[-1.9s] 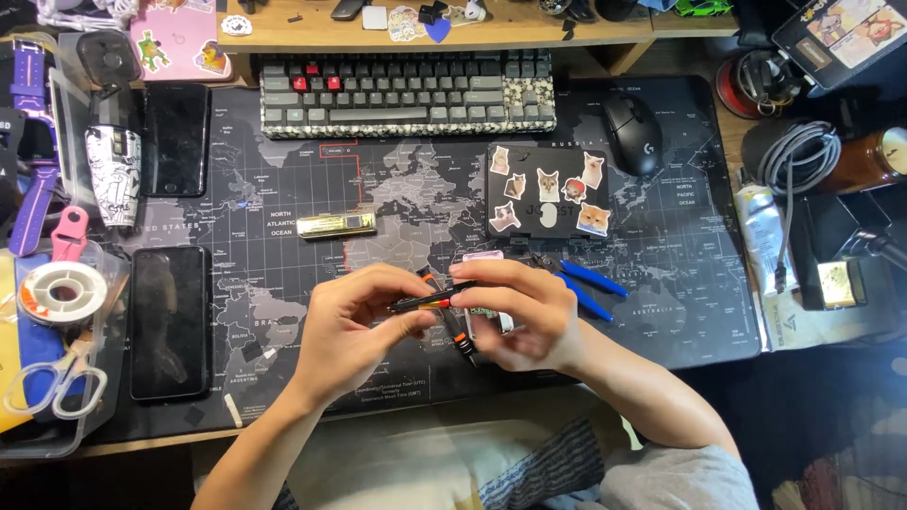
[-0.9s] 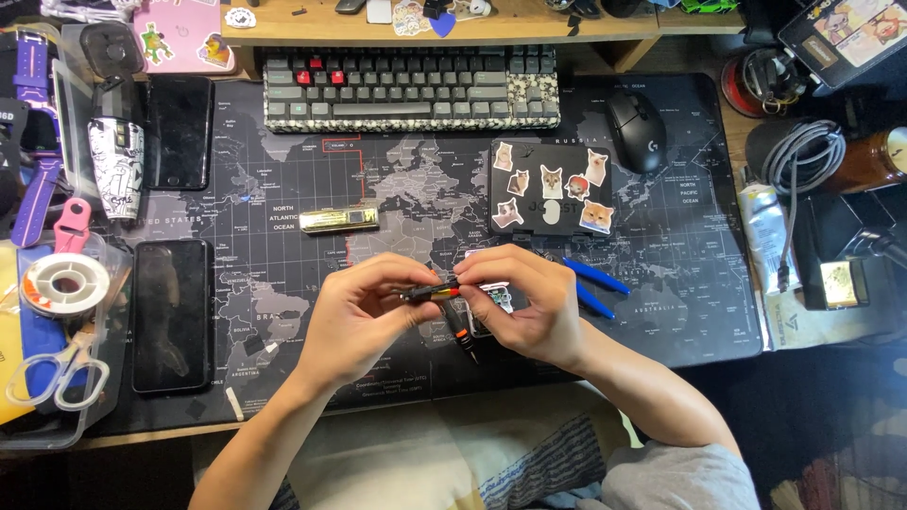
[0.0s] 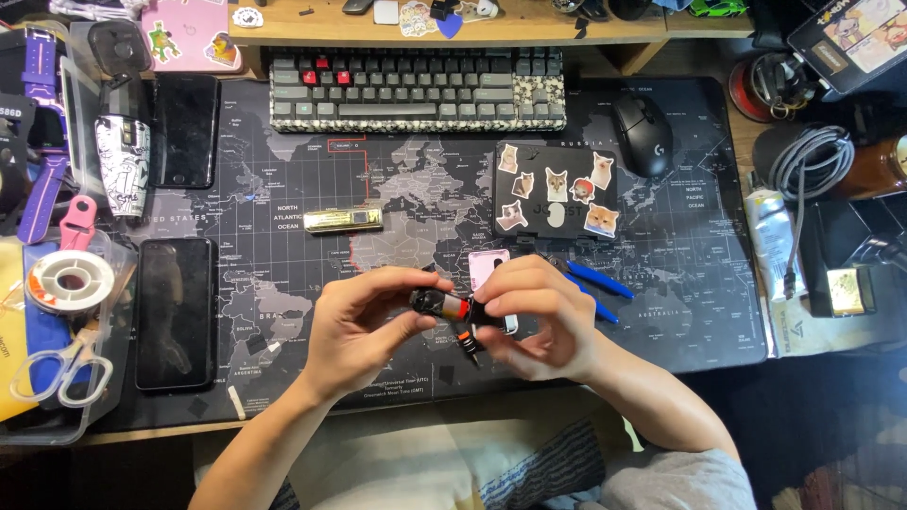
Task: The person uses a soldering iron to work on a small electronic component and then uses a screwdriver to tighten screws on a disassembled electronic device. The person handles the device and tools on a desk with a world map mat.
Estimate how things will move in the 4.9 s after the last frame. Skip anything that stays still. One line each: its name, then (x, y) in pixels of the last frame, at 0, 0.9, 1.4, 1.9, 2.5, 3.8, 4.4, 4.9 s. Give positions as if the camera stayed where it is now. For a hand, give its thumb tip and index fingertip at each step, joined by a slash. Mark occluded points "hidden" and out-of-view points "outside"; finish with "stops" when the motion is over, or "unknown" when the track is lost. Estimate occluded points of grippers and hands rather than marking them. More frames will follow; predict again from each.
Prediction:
small electronic module with battery: (441, 305) (448, 308) (448, 302) (450, 303) (447, 298) (444, 303) (420, 276) (415, 273)
left hand: (438, 319)/(435, 282) (451, 318)/(456, 291) (446, 313)/(450, 282) (449, 313)/(449, 287) (454, 308)/(453, 283) (427, 304)/(459, 302) (425, 284)/(422, 264) (419, 278)/(422, 257)
right hand: (472, 326)/(485, 311) (459, 314)/(458, 298) (473, 308)/(443, 290) (461, 303)/(443, 277) (477, 303)/(445, 265) (468, 299)/(459, 310) (457, 327)/(453, 332) (461, 321)/(455, 329)

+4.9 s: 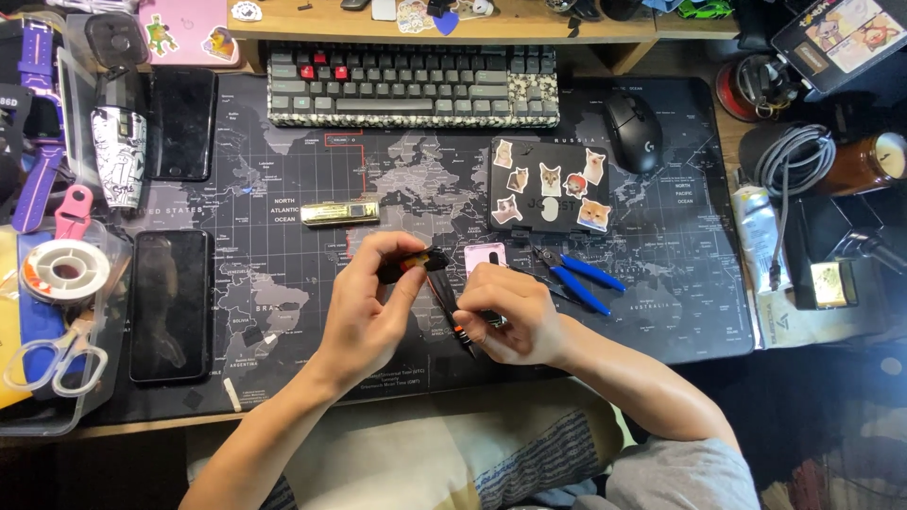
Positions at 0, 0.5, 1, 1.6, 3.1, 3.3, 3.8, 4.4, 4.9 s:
small electronic module with battery: (412, 264) (393, 245) (395, 263) (378, 265) (426, 290) (432, 288) stops
left hand: (417, 268)/(420, 248) (397, 246)/(398, 221) (407, 263)/(412, 244) (389, 264)/(388, 249) (417, 302)/(421, 307) (412, 303)/(418, 310) (409, 303)/(430, 313) (438, 299)/(438, 278) (434, 295)/(442, 278)
right hand: (458, 310)/(452, 318) (477, 299)/(490, 319) (456, 233)/(468, 238) (452, 230)/(484, 229) (448, 294)/(435, 278) (446, 296)/(440, 271) (448, 297)/(438, 276) (453, 294)/(450, 271) (456, 292)/(452, 272)

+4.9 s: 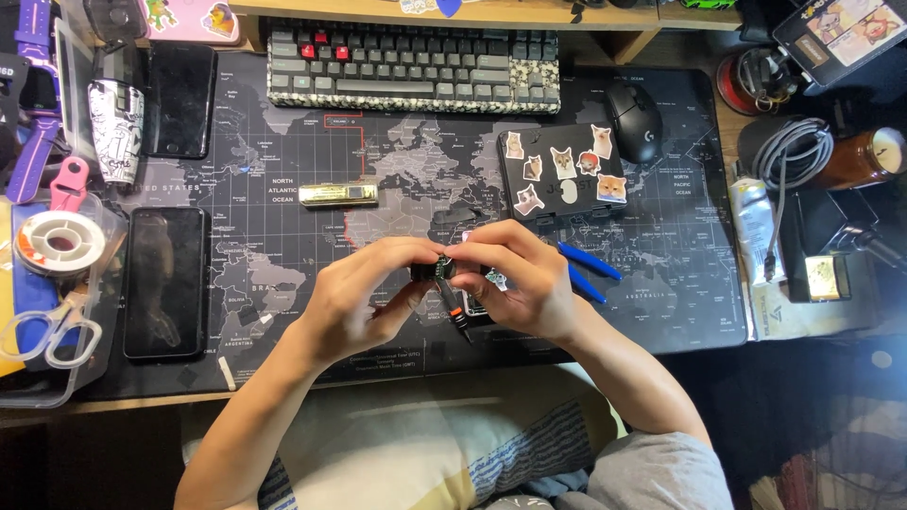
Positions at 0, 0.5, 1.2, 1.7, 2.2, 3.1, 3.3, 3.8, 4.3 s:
left hand: (433, 274)/(440, 256) (433, 277)/(438, 256) (435, 277)/(438, 256) (431, 277)/(438, 256) (431, 286)/(427, 259) (435, 290)/(437, 266) (432, 289)/(435, 265) (418, 275)/(427, 246) (418, 274)/(422, 240)
right hand: (454, 272)/(451, 252) (459, 276)/(452, 252) (455, 281)/(450, 253) (439, 285)/(440, 253) (447, 287)/(441, 263) (445, 292)/(447, 268) (444, 293)/(448, 270) (436, 301)/(444, 260) (446, 289)/(443, 255)

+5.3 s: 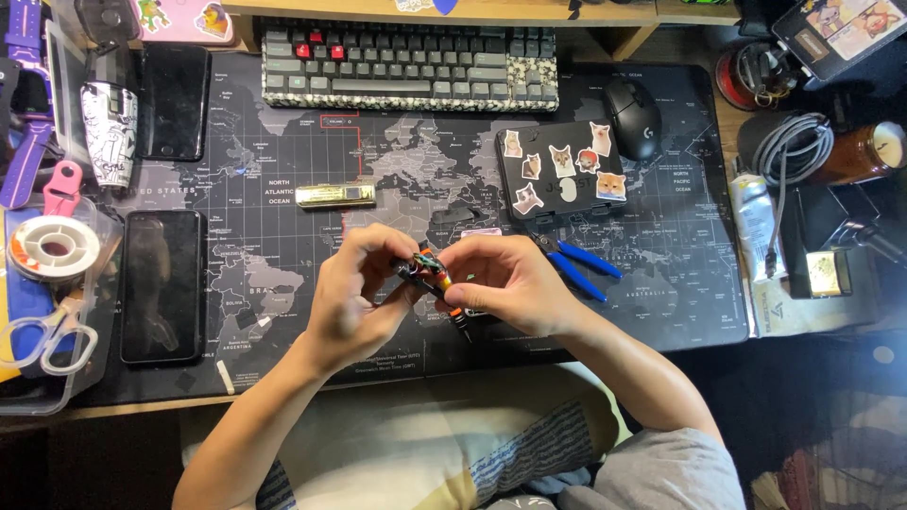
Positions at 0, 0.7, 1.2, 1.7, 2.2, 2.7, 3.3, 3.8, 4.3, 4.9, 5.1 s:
small electronic module with battery: (427, 273) (429, 269) (428, 274) (427, 267) (451, 280) (451, 284) (448, 283) (449, 279) (442, 277) (449, 290) (449, 291)
left hand: (433, 282)/(409, 259) (419, 269)/(411, 244) (416, 268)/(408, 241) (433, 288)/(429, 244) (436, 275)/(444, 261) (445, 290)/(445, 273) (451, 295)/(446, 274) (441, 287)/(446, 268) (439, 282)/(437, 268) (448, 294)/(440, 272) (449, 294)/(447, 274)
right hand: (442, 299)/(430, 270) (445, 276)/(422, 247) (441, 305)/(425, 253) (456, 284)/(455, 235) (454, 298)/(455, 245) (461, 297)/(458, 255) (459, 288)/(453, 279) (462, 280)/(456, 284) (462, 271)/(455, 273) (460, 275)/(469, 276) (463, 270)/(471, 277)

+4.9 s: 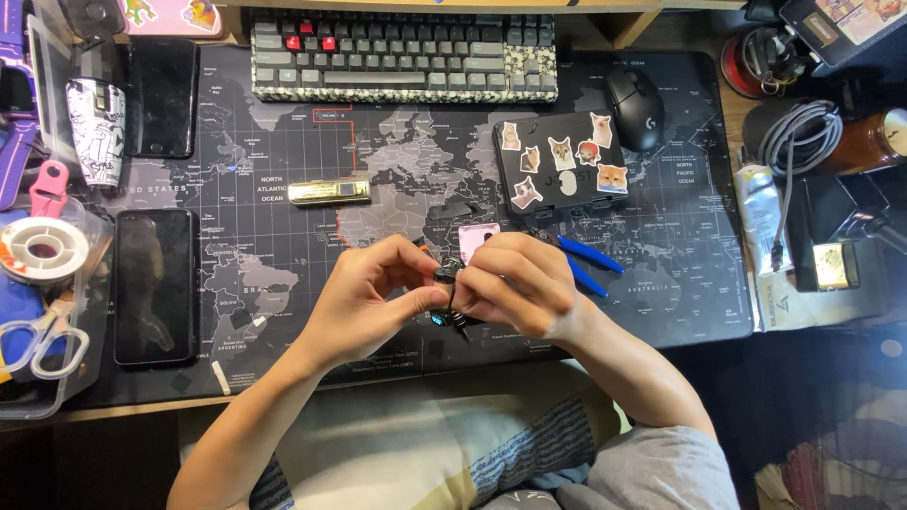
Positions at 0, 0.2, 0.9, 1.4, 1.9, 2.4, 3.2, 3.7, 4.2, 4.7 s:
small electronic module with battery: (445, 292) (445, 293) (452, 290) (449, 292) (454, 291) (447, 285) (426, 279) (434, 305) (431, 288) (426, 276)
black soldering iron: hidden hidden hidden hidden hidden hidden outside (900, 333) (598, 316) (568, 327)
left hand: (444, 295)/(437, 273) (446, 295)/(444, 275) (445, 292)/(452, 279) (439, 283)/(455, 281) (438, 285)/(460, 281) (446, 298)/(452, 268) (429, 288)/(421, 264) (439, 314)/(434, 289) (425, 296)/(432, 275) (429, 287)/(419, 267)
right hand: (455, 277)/(465, 277) (459, 271)/(467, 279) (474, 270)/(463, 266) (460, 278)/(453, 278) (458, 260)/(453, 264) (459, 250)/(451, 250) outside outside (611, 315)/(603, 303) (581, 319)/(572, 318)

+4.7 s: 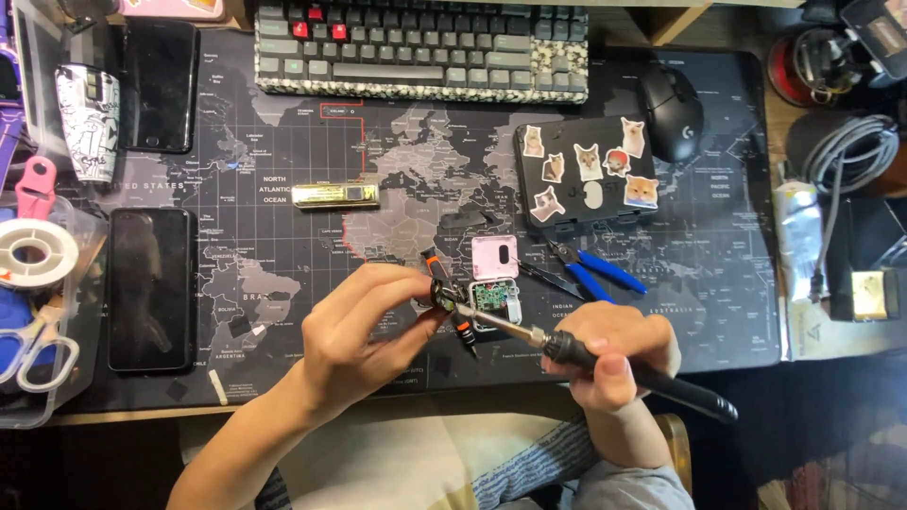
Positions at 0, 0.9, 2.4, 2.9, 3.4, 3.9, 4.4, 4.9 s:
small electronic module with battery: (442, 296) (443, 291) (470, 318) (440, 309) (408, 280) (465, 323) (469, 323) (473, 315)
black soldering iron: (595, 360) (574, 362) (544, 307) (556, 301) (545, 307) (573, 276) (586, 297) (532, 332)
left hand: (445, 307)/(436, 288) (440, 301)/(427, 291) (458, 332)/(461, 310) (441, 324)/(428, 289) (412, 281)/(402, 242) (442, 306)/(459, 295) (445, 315)/(461, 302) (457, 323)/(461, 305)
right hand: (610, 354)/(599, 350) (581, 356)/(577, 349) (481, 330)/(515, 320) (496, 328)/(531, 315) (490, 324)/(514, 323) (546, 310)/(570, 292) (522, 315)/(573, 312) (483, 330)/(507, 355)

